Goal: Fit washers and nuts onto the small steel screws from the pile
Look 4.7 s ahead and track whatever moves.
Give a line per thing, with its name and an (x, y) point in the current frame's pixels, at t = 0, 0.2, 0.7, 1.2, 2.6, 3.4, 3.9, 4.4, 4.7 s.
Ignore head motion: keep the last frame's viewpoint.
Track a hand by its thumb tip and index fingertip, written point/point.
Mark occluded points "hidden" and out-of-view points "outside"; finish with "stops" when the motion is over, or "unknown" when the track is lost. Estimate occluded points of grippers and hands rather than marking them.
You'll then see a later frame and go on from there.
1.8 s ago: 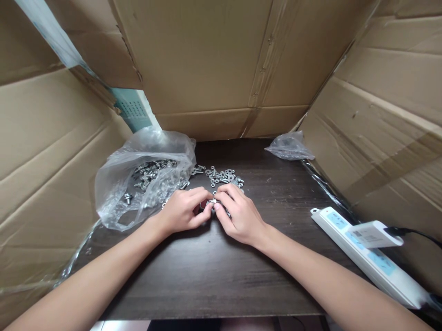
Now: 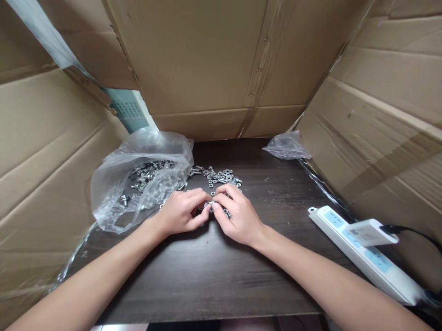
right hand: (215, 204)/(211, 207) (215, 204)/(210, 205) (217, 202)/(210, 202) (218, 202)/(214, 206) (215, 203)/(210, 204) (216, 201)/(215, 205) (215, 200)/(211, 202) (223, 195)/(213, 198) (220, 198)/(212, 200)

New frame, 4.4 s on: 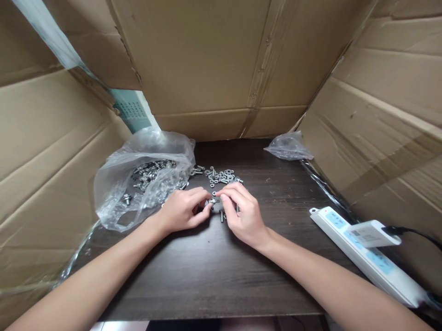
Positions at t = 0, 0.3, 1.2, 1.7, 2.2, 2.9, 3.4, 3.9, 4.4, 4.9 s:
right hand: (225, 195)/(215, 198) (221, 198)/(213, 200) (227, 191)/(246, 214) (226, 196)/(231, 212) (230, 203)/(229, 218) (223, 209)/(225, 223) (228, 209)/(230, 223) (229, 207)/(229, 224) (223, 214)/(218, 224) (225, 216)/(223, 221)

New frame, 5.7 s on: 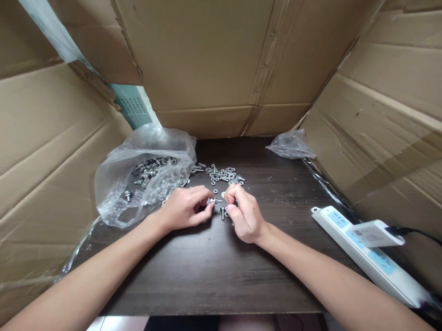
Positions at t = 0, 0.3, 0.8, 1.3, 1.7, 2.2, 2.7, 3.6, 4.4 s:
small steel nut: hidden (228, 201) (216, 202) (216, 204) (215, 203) (214, 201) (214, 199) (217, 200) (218, 202)
right hand: (229, 205)/(233, 208) (230, 203)/(238, 207) (217, 204)/(218, 207) (216, 204)/(217, 211) (218, 205)/(217, 206) (219, 205)/(217, 202) (220, 207)/(219, 197) (220, 200)/(219, 208) (220, 203)/(221, 206)

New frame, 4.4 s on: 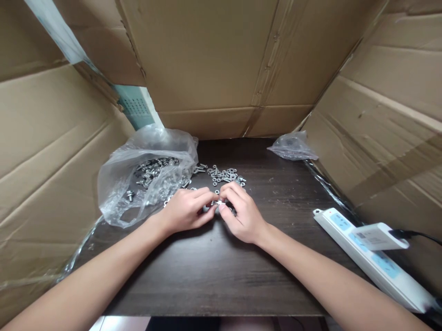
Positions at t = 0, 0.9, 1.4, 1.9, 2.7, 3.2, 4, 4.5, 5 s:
left hand: (215, 204)/(218, 201) (212, 202)/(214, 201) (213, 204)/(215, 202) (214, 205)/(215, 201) (213, 206)/(210, 207) (212, 207)/(211, 207) (213, 204)/(213, 203) stops

